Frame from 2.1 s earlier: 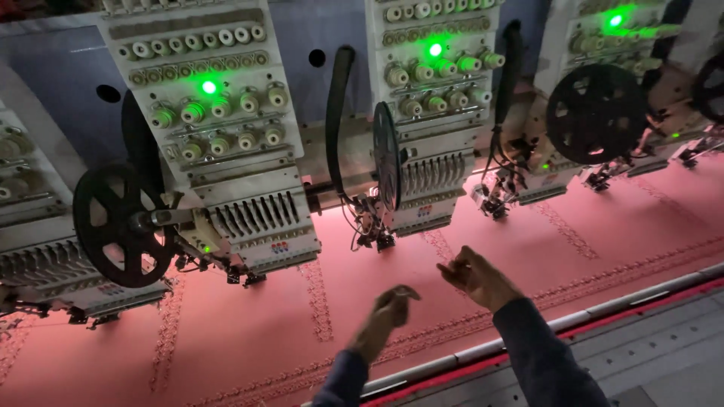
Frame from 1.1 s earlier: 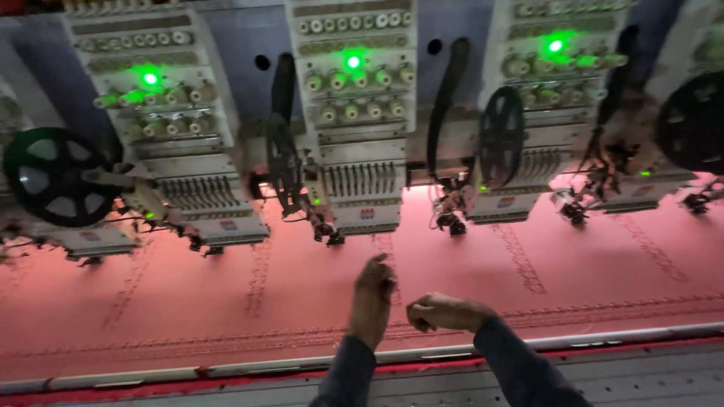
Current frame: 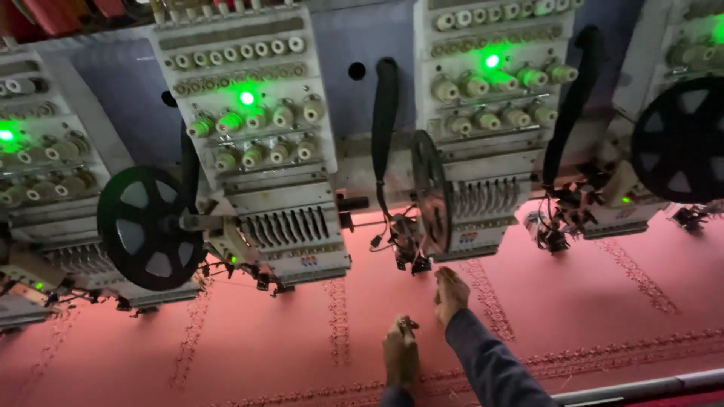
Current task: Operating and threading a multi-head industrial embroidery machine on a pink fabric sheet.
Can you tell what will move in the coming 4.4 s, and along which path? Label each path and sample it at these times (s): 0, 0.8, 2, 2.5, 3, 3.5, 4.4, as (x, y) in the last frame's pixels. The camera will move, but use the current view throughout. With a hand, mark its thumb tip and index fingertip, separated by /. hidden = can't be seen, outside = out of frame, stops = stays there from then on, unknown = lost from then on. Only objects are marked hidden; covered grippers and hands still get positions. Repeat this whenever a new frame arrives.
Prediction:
small metal thread snips: (407, 328) (412, 309) (431, 300) (372, 329) (351, 346) (376, 296) (420, 285)
left hand: (406, 318)/(418, 326) (412, 298)/(421, 302) (429, 306)/(443, 305) (366, 313)/(373, 324) (349, 339)/(354, 342) (384, 286)/(384, 283) (416, 276)/(417, 281)
right hand: (434, 269)/(437, 266) (447, 287)/(445, 285) (450, 261)/(452, 261) (381, 330)/(387, 347) (391, 318)/(395, 335) (437, 310)/(439, 312) (431, 305)/(438, 303)

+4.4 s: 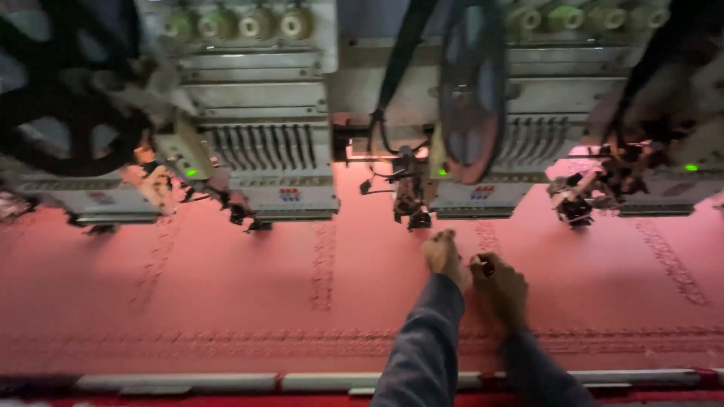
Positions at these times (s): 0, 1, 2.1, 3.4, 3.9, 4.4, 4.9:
small metal thread snips: (449, 241) (456, 268) (327, 302) (367, 231) (395, 305) (366, 225) (372, 226)
left hand: (447, 230)/(446, 237) (464, 282)/(455, 295) (310, 283)/(322, 278) (371, 237)/(373, 229) (390, 299)/(394, 297) (372, 227)/(374, 218) (374, 234)/(374, 226)
right hand: (469, 262)/(474, 261) (481, 255)/(473, 259) (442, 276)/(437, 271) (427, 282)/(423, 278) (397, 255)/(390, 255) (392, 266)/(388, 263) (393, 269)/(390, 266)

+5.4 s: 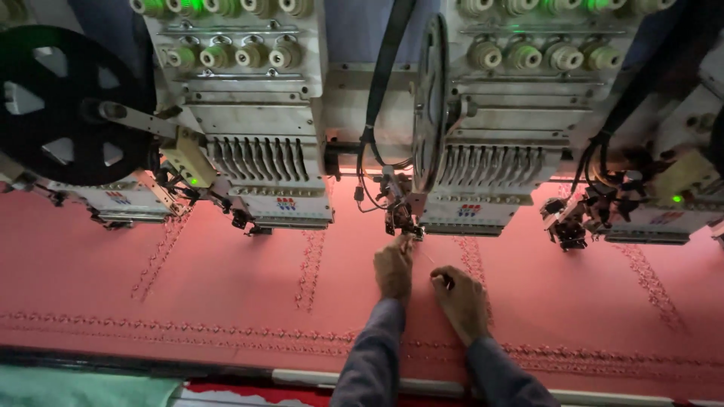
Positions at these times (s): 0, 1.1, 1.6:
small metal thread snips: (407, 242) (413, 253) (443, 289)
left hand: (407, 241)/(412, 234) (421, 262)/(427, 256) (447, 288)/(452, 287)
right hand: (438, 277)/(431, 276) (451, 258)/(441, 256) (446, 239)/(450, 248)

